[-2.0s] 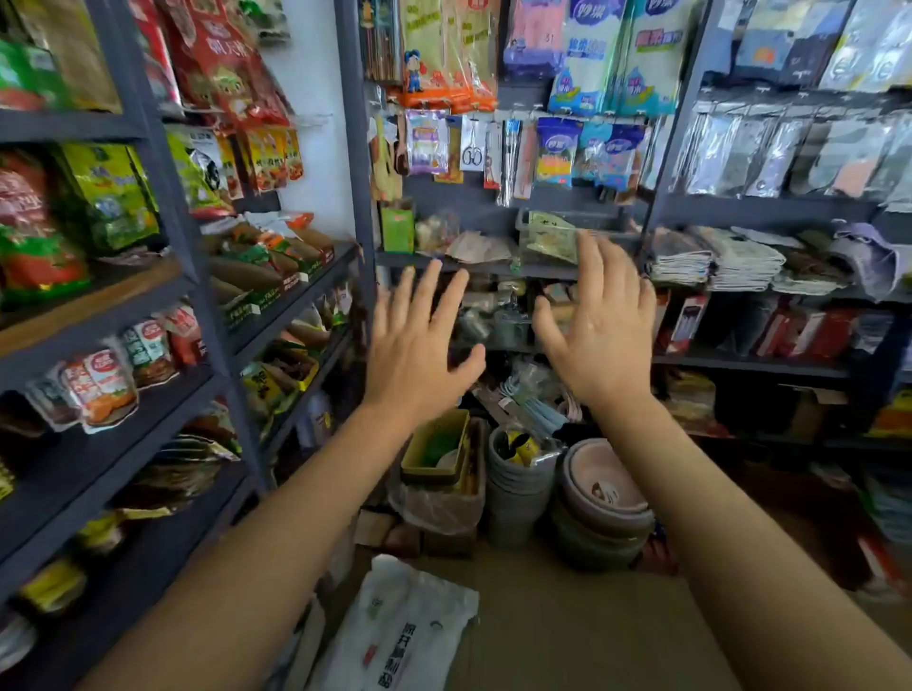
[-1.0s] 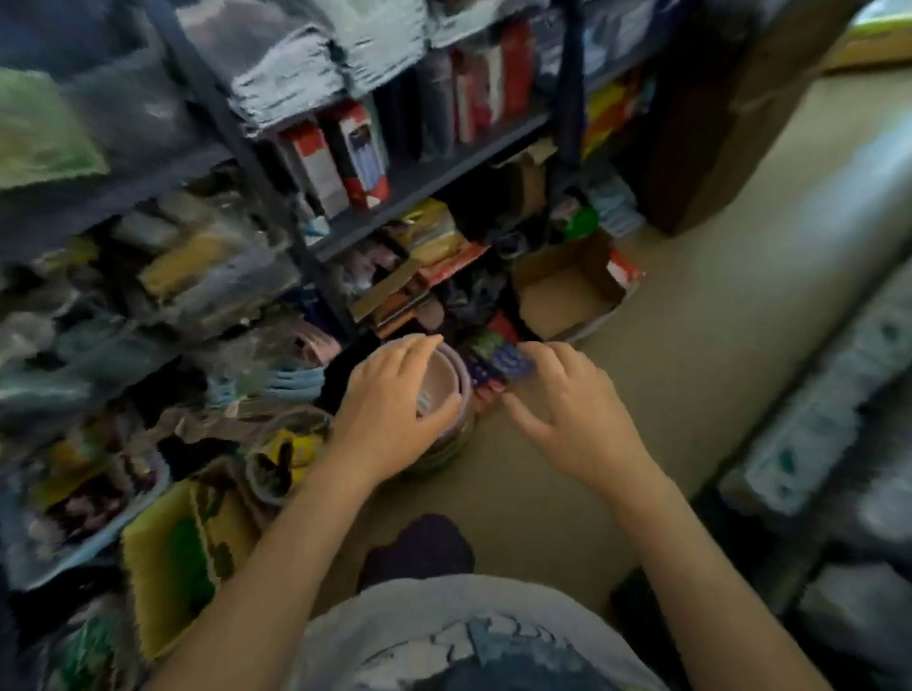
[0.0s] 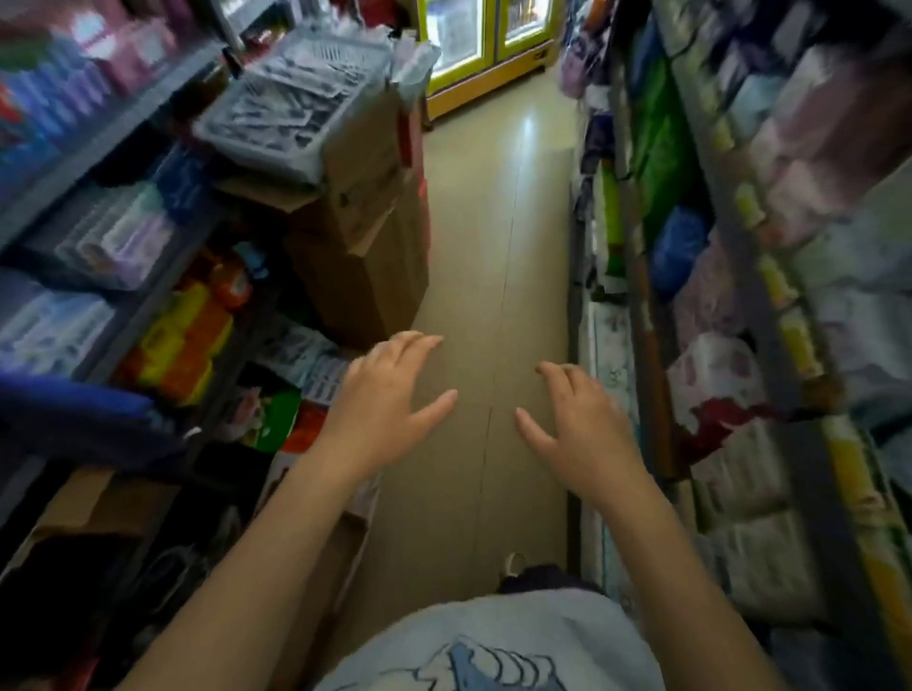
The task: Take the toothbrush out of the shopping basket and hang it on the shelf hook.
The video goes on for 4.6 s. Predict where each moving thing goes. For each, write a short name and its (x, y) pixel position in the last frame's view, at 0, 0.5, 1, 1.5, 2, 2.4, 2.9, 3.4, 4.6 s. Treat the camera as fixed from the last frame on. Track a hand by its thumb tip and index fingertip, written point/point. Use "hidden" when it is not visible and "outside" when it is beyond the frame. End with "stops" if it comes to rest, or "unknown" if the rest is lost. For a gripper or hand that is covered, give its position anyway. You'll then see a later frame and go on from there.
purple toothbrush in pink pack: hidden (297, 82) (297, 82) (297, 82) (297, 82) (297, 82) (293, 80) (290, 78) outside
gray toothbrush in pink pack: hidden hidden (317, 77) (317, 77) (318, 82) (317, 67) (285, 30) (255, 89) outside
white-gray toothbrush in pink pack: hidden hidden (316, 67) (316, 67) (313, 65) (316, 56) (273, 51) (244, 104) outside
left hand: (455, 387)/(439, 331) (370, 163)/(350, 146) (306, 84)/(283, 83) (297, 84)/(256, 96) (282, 77)/(250, 92) (295, 80)/(269, 82) (288, 23)/(281, 25) (257, 80)/(249, 82) outside
right hand: (517, 403)/(538, 354) (411, 157)/(416, 134) (352, 74)/(347, 62) (316, 71)/(311, 57) (306, 72)/(307, 59) (306, 61)/(316, 61) (267, 10)/(275, 18) (283, 79)/(289, 77) outside

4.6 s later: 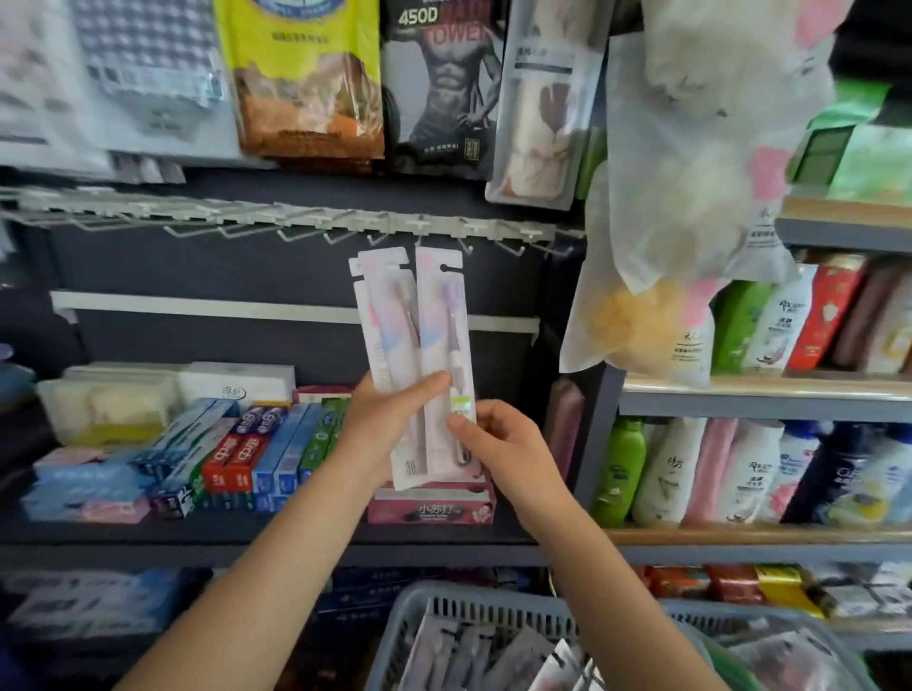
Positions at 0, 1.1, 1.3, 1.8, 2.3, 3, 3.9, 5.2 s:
purple toothbrush in pink pack: (447, 359) (515, 321) (514, 319) (507, 327) (500, 307) stops
gray toothbrush in pink pack: (398, 356) (421, 341) (421, 338) (422, 360) (429, 380) (475, 335) (463, 329) (454, 284)
white-gray toothbrush in pink pack: (376, 356) (393, 350) (394, 347) (394, 372) (401, 386) (400, 370) (387, 383) (461, 358)
left hand: (451, 381)/(434, 358) (445, 348)/(439, 334) (445, 347)/(439, 333) (445, 371)/(434, 358) (442, 382)/(440, 376) (411, 352)/(423, 362) (367, 353)/(413, 383) (449, 375)/(452, 373)
right hand: (449, 411)/(452, 418) (519, 350)/(517, 355) (518, 343)/(515, 346) (506, 397)/(495, 408) (495, 405)/(487, 425) (475, 380)/(474, 384) (469, 389)/(458, 399) (463, 377)/(458, 377)

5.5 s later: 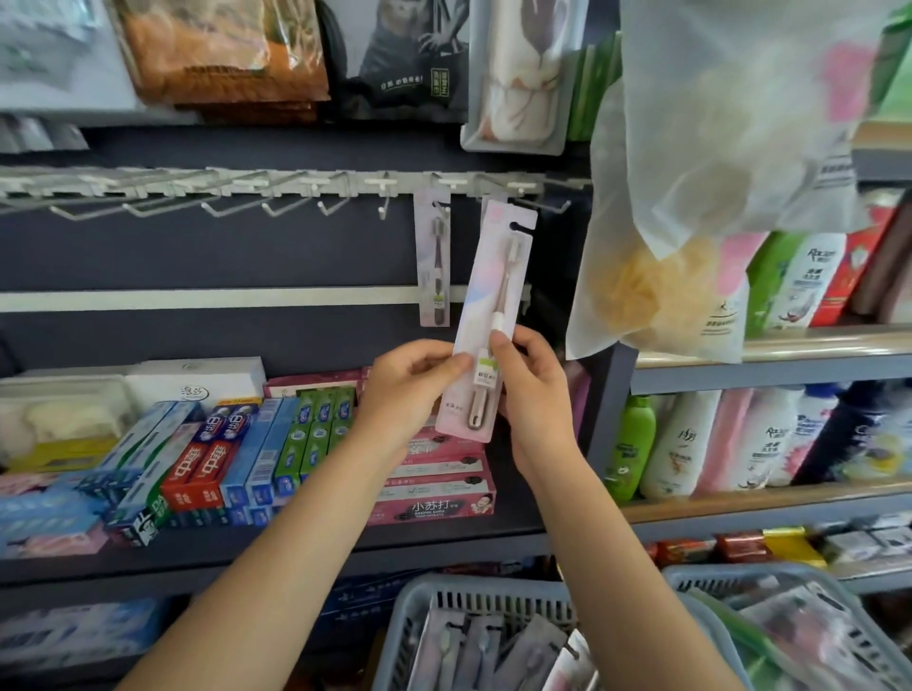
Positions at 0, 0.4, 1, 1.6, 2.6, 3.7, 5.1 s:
white-gray toothbrush in pink pack: (486, 321) (487, 302) (495, 296) (497, 301) (480, 266) hidden (475, 254)
blue toothbrush in pink pack: hidden hidden hidden hidden hidden outside (476, 682)
left hand: (467, 356)/(469, 351) (470, 335)/(473, 328) (481, 323)/(483, 320) (483, 336)/(487, 337) (478, 329)/(478, 332) (470, 689)/(455, 657) outside/(523, 673)
right hand: (494, 337)/(485, 333) (500, 316)/(489, 316) (506, 341)/(493, 340) (508, 350)/(492, 364) (482, 334)/(472, 337) (528, 678)/(559, 655) outside

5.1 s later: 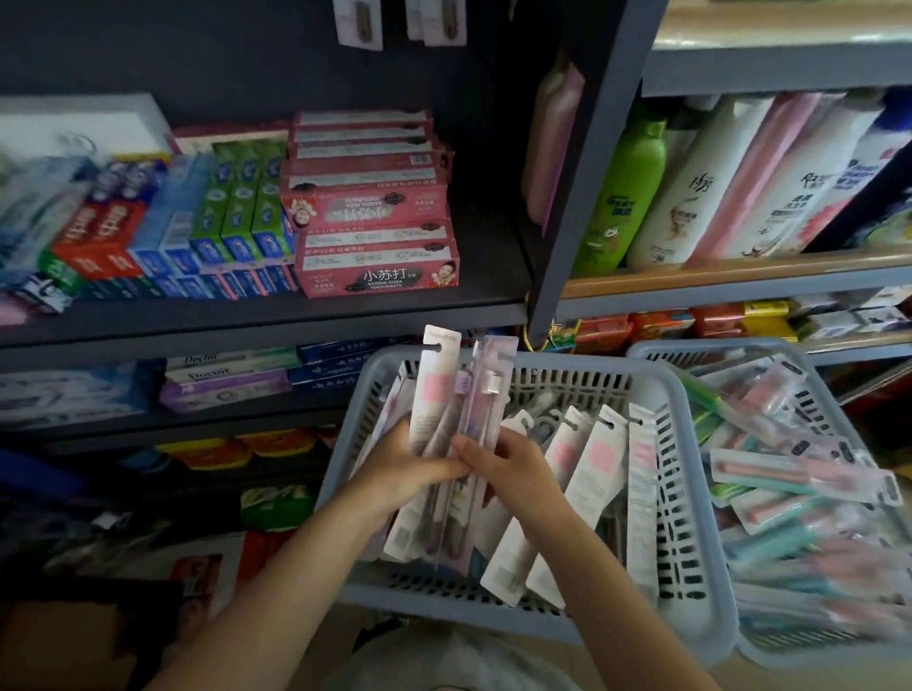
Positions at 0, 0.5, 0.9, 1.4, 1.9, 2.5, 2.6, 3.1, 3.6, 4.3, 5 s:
gray toothbrush in pink pack: (492, 427) (464, 383) (324, 257) (252, 24) outside outside outside outside outside stops
purple toothbrush in pink pack: (467, 442) (389, 405) outside outside outside outside outside outside outside hidden hidden
lilac toothbrush in pink pack: (439, 456) (357, 383) (260, 270) (134, 82) outside (200, 52) (214, 59) (231, 60) (273, 75) (322, 57) (318, 41)
blue toothbrush in pink pack: (426, 427) (323, 354) (211, 235) (73, 43) outside outside (153, 17) (185, 37) (224, 32) outside outside
left hand: (475, 464)/(473, 420) (385, 358)/(400, 347) (325, 273)/(314, 245) (204, 68)/(195, 56) outside (276, 37)/(253, 20) (288, 53)/(267, 43) (300, 53)/(281, 56) (332, 60)/(324, 60) (305, 3)/outside outside
right hand: (457, 436)/(456, 453) (435, 363)/(420, 361) (315, 267)/(333, 220) (284, 43)/outside outside (356, 22)/(369, 94) (375, 75)/(376, 120) (366, 35)/(363, 76) (318, 134)/(332, 159) (451, 6)/(439, 18) outside/(444, 41)

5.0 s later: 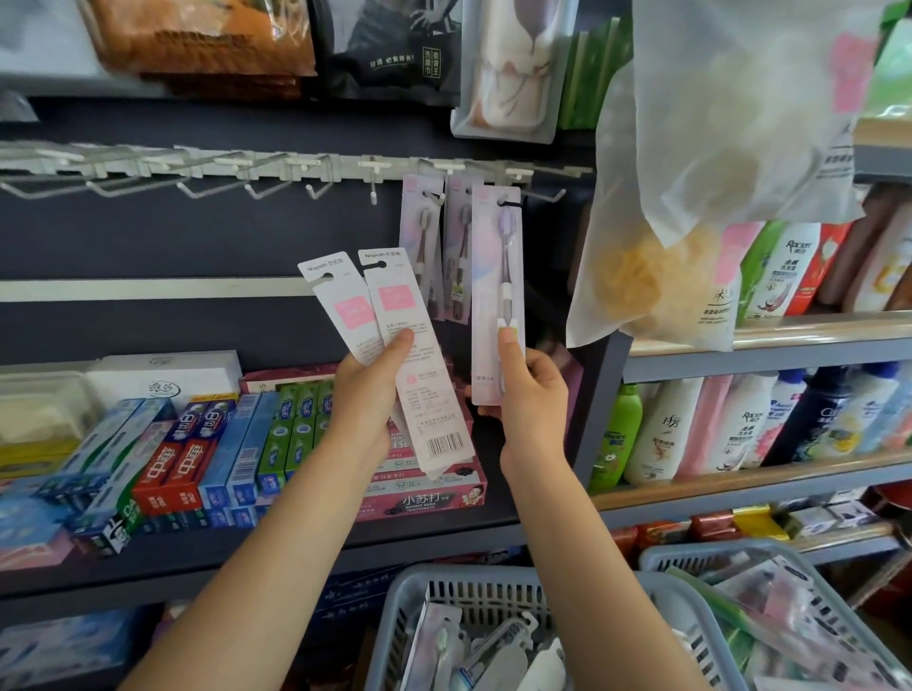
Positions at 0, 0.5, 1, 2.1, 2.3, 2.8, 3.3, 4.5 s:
purple toothbrush in pink pack: (497, 296) (484, 270) (463, 236) stops
lilac toothbrush in pink pack: (416, 362) (423, 363) (420, 359) (404, 347) (420, 326) (416, 297) (424, 292) (443, 236)
blue toothbrush in pink pack: (359, 331) (372, 342) (372, 346) (360, 392) (354, 391) (349, 375) (352, 378) (492, 306)
left hand: (410, 333)/(411, 324) (417, 346)/(414, 342) (420, 351)/(416, 347) (411, 382)/(402, 367) (380, 355)/(394, 362) (377, 341)/(386, 351) (351, 342)/(389, 364) (477, 328)/(480, 325)
right hand: (502, 329)/(497, 361) (491, 337)/(487, 361) (446, 363)/(448, 374) (429, 398)/(418, 404) (450, 370)/(435, 381) (450, 323)/(441, 347) (449, 350)/(441, 383) (493, 340)/(477, 343)

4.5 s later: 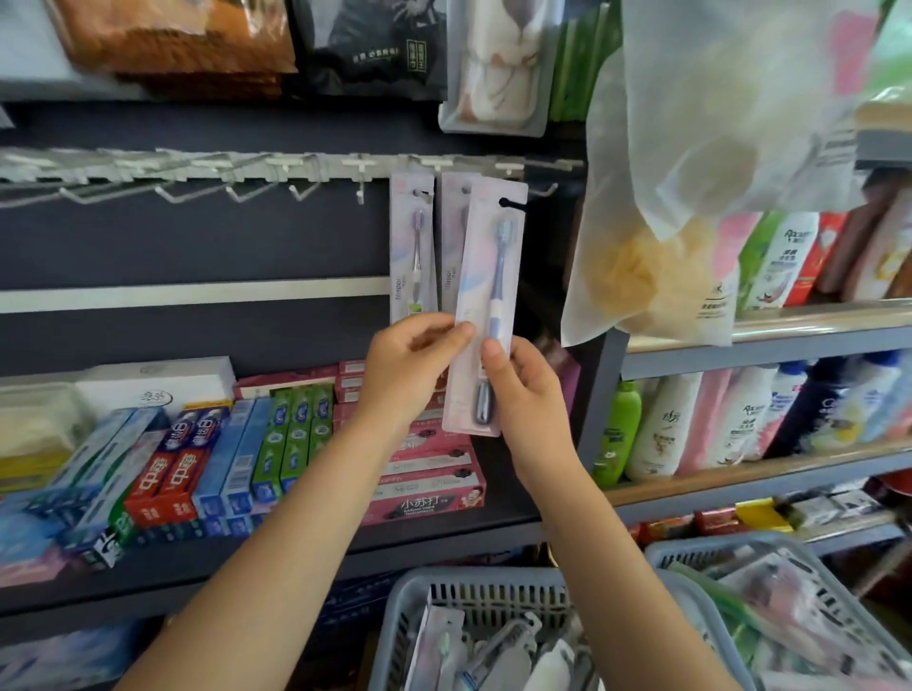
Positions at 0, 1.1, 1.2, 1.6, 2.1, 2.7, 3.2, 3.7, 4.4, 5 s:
blue toothbrush in pink pack: (484, 306) (489, 283) (490, 280) (495, 281) (484, 288) (464, 258) (463, 339) stops
toothbrush in clear rounded case: hidden hidden hidden hidden hidden hidden (481, 689) (481, 689) outside (531, 688)
left hand: (470, 329)/(473, 325) (479, 283)/(481, 289) (479, 277)/(479, 285) (480, 270)/(482, 280) (474, 347)/(475, 358) (457, 322)/(458, 335) (463, 539)/(460, 541) outside/(483, 649) outside/(486, 661) (541, 668)/(557, 682)
right hand: (486, 341)/(470, 344) (500, 306)/(475, 328) (504, 301)/(475, 313) (513, 289)/(486, 319) (492, 349)/(477, 382) (467, 325)/(453, 346) (509, 526)/(513, 556) outside outside/(585, 682) (554, 668)/(532, 675)

